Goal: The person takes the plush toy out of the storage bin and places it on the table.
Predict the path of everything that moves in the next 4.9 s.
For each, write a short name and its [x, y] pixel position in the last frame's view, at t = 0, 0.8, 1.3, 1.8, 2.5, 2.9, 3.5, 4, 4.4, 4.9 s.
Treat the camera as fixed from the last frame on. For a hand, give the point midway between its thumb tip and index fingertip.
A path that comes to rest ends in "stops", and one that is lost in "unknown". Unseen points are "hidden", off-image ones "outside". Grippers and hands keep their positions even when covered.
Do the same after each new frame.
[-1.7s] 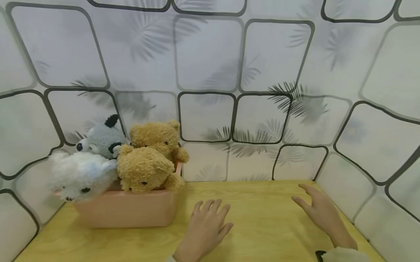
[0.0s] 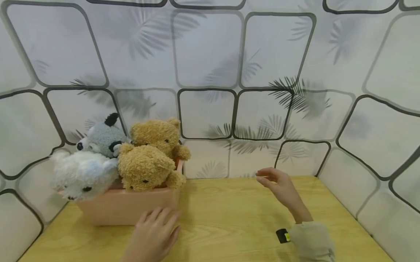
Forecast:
left hand: [181, 221] [155, 217] [147, 210] [150, 208] stops
right hand: [257, 175] [243, 170] [229, 169] [204, 167] [180, 169] [170, 170] [165, 170] [152, 173] [153, 171] [166, 179]

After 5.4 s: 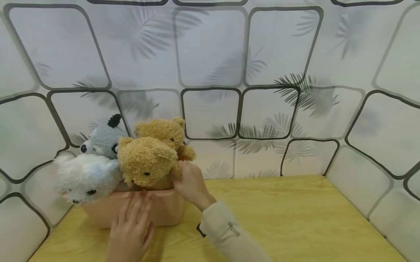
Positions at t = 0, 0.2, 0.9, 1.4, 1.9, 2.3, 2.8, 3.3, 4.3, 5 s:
tan teddy bear: [151, 169] [154, 165] [161, 160] [170, 155] [185, 153] [199, 149] [217, 147] [224, 147] [233, 148] [225, 157]
right hand: [171, 171] [173, 166] [180, 156] [191, 155] [205, 163] [214, 156] [233, 156] [241, 153] [250, 151] [242, 153]

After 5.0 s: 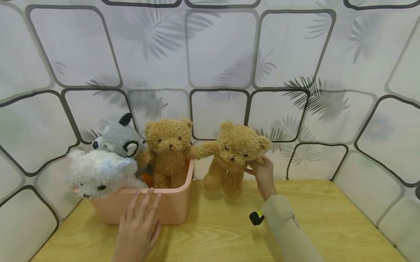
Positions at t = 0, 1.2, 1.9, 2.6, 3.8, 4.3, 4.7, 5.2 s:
right hand: [249, 155] [244, 157] [254, 153] [261, 135] [192, 148] [187, 149] [184, 154] [183, 166]

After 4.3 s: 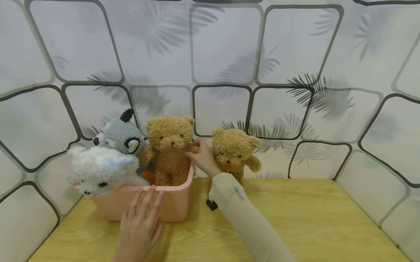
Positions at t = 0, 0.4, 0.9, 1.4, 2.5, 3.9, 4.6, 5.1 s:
tan teddy bear: [171, 151] [170, 154] [167, 156] [171, 149] [202, 150] [258, 159] [285, 162] [302, 161]
right hand: [189, 147] [186, 152] [185, 164] [182, 152] [211, 160] [266, 172] [293, 174] [312, 177]

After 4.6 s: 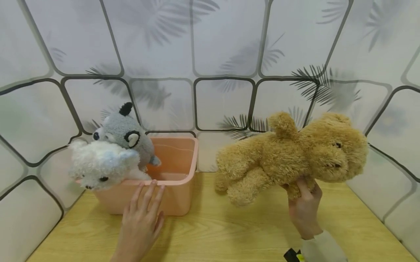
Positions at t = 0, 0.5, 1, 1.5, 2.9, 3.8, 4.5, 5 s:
tan teddy bear: [289, 157] [306, 156] [330, 152] [334, 149] [237, 146] [228, 153] stops
right hand: [296, 169] [316, 172] [338, 161] [344, 157] [250, 147] [242, 145] [244, 147] [245, 147]

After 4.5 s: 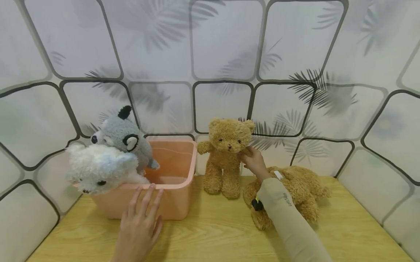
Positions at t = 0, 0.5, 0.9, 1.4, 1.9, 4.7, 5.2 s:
tan teddy bear: [293, 191] [293, 191] [293, 191] [293, 191] [293, 191] [305, 175] [288, 164]
right hand: [242, 150] [243, 150] [260, 141] [297, 150] [316, 175] [319, 161] [300, 150]

